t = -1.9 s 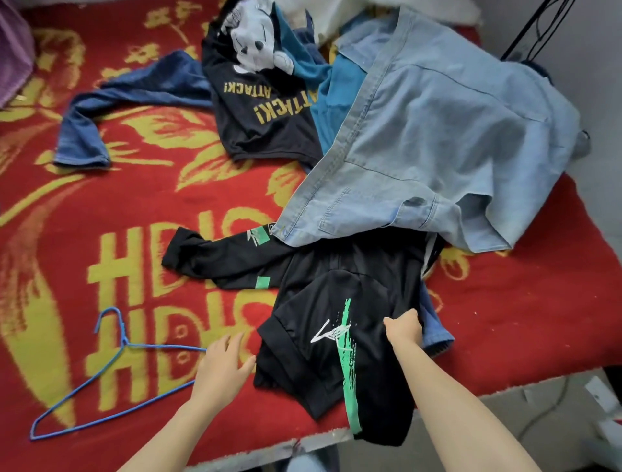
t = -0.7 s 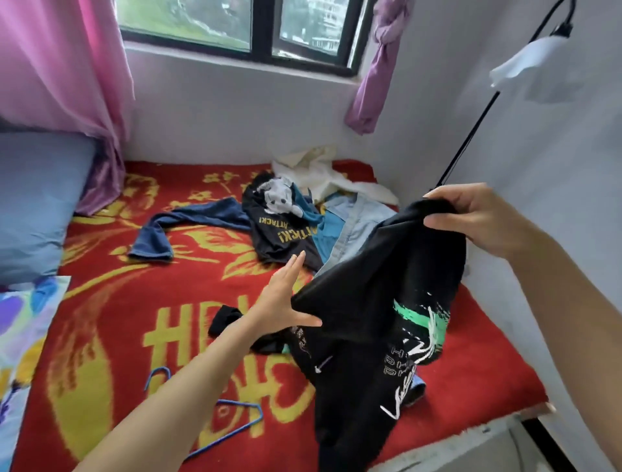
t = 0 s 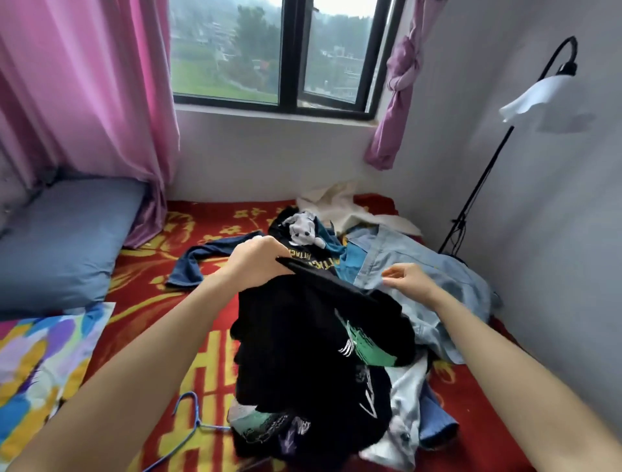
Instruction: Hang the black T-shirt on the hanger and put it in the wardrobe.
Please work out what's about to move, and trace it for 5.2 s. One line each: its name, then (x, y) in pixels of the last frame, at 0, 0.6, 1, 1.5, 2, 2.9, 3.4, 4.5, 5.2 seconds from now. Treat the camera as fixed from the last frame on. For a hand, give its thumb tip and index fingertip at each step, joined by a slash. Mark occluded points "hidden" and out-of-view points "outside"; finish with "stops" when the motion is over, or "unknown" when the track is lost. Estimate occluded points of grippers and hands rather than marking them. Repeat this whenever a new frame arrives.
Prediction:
black long-sleeved T-shirt with green and white print: (311, 355) (304, 378) (350, 354) (386, 338) (344, 313) (117, 353) (138, 375) (82, 402) outside
blue wire hanger: (197, 433) (197, 433) (197, 433) (197, 433) (197, 433) (197, 433) (197, 433) (169, 309) (124, 270)
left hand: (295, 265)/(288, 268) (287, 296)/(274, 292) (319, 339)/(321, 320) (335, 330)/(332, 323) (225, 308)/(229, 308) (35, 298)/(36, 311) (48, 431)/(51, 431) outside/(10, 372) (36, 255)/(47, 253)
right hand: (382, 283)/(381, 279) (313, 306)/(325, 312) (358, 224)/(361, 230) (435, 178)/(439, 198) (422, 145)/(409, 161) (231, 281)/(242, 278) (207, 427)/(217, 420) (160, 303)/(165, 307) (103, 245)/(136, 259)

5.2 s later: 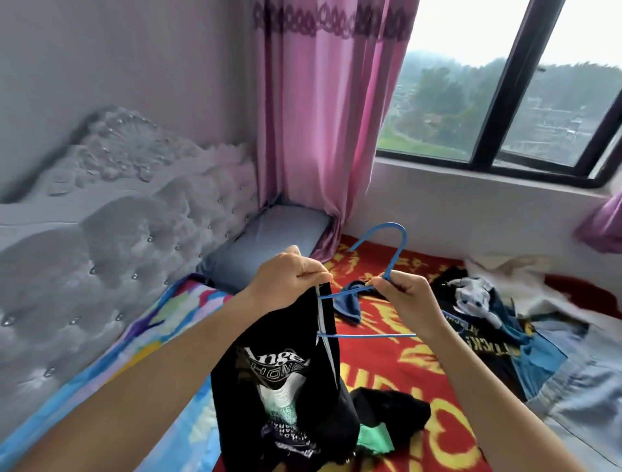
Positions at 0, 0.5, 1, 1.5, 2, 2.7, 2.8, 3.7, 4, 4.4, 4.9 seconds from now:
black long-sleeved T-shirt with green and white print: (287, 394) (283, 357) (333, 331) (348, 331) (316, 359) (268, 359) (263, 352) (267, 338) (265, 352) (341, 381) (347, 368)
blue wire hanger: (374, 302) (425, 310) (473, 299) (481, 319) (417, 291) (328, 262) (318, 245) (306, 229) (267, 233) (332, 257) (414, 227)
left hand: (333, 274)/(334, 273) (360, 242)/(355, 222) (287, 248)/(284, 259) (312, 181)/(324, 195) (367, 280)/(348, 285) (301, 246)/(313, 217) (294, 234)/(303, 219) (285, 222)/(299, 218) (241, 233)/(254, 229) (308, 258)/(312, 252) (232, 248)/(249, 247)
right hand: (366, 277)/(390, 297) (437, 281)/(435, 318) (494, 267)/(479, 292) (480, 289)/(482, 324) (408, 259)/(411, 288) (448, 334)/(432, 330) (445, 345)/(434, 319) (317, 378)/(327, 346) (409, 374)/(427, 373) (429, 268)/(444, 275) (451, 253)/(465, 267)

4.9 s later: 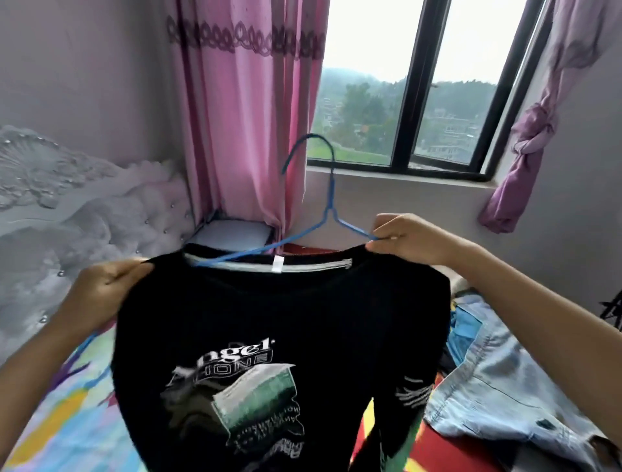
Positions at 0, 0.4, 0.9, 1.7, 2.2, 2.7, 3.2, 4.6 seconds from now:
black long-sleeved T-shirt with green and white print: (282, 365) (270, 339) (274, 395) hidden hidden hidden hidden hidden
blue wire hanger: (328, 226) (332, 215) (288, 237) hidden hidden hidden hidden hidden
left hand: (154, 267)/(172, 263) (148, 215)/(166, 221) (121, 278)/(137, 284) unknown
right hand: (362, 245)/(375, 256) (357, 239)/(369, 256) (324, 245)/(335, 261) unknown

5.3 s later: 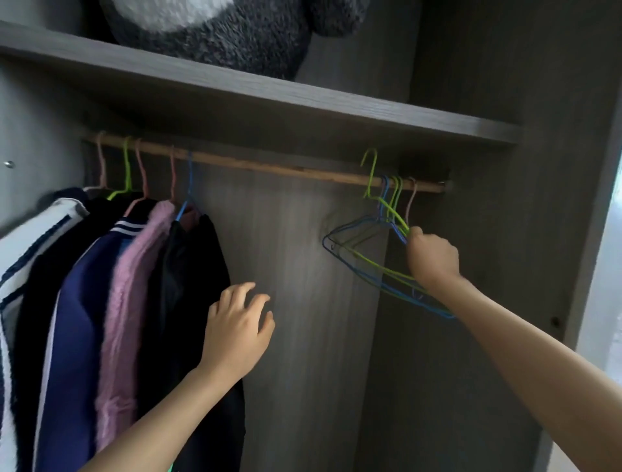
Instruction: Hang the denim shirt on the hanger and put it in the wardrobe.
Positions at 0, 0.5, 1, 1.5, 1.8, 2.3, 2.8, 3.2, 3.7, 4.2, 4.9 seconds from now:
green wire hanger: (381, 224) (361, 222) (565, 376) outside hidden outside stops
left hand: (265, 321)/(262, 309) (307, 362)/(294, 330) (557, 445)/(512, 371) unknown
right hand: (423, 245)/(417, 237) (427, 224)/(422, 228) outside unknown

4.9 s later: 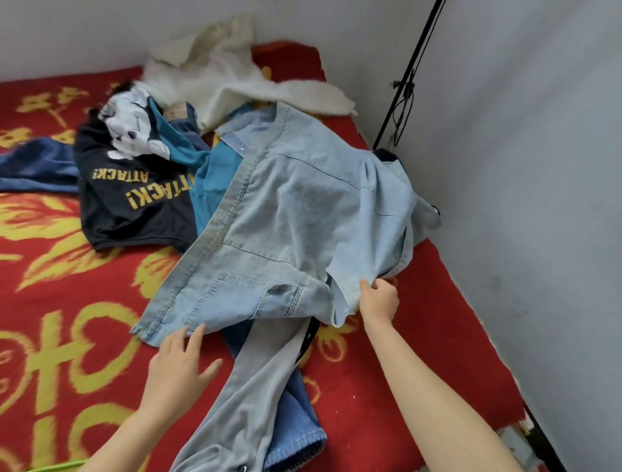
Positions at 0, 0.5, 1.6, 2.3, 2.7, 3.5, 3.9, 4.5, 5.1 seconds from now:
light blue denim shirt: (301, 219) (88, 263) outside outside outside outside outside outside outside
left hand: (218, 371)/(196, 342) outside unknown

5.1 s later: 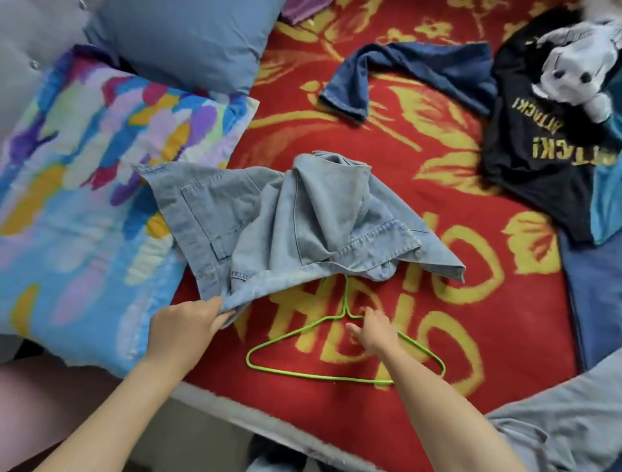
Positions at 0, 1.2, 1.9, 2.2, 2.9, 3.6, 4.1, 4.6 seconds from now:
green wire hanger: (345, 341) (480, 241) hidden (567, 451) hidden hidden hidden hidden
light blue denim shirt: (296, 229) (237, 305) (178, 434) hidden hidden hidden hidden hidden
left hand: (238, 301)/(205, 322) outside unknown
right hand: (347, 321)/(366, 315) outside unknown

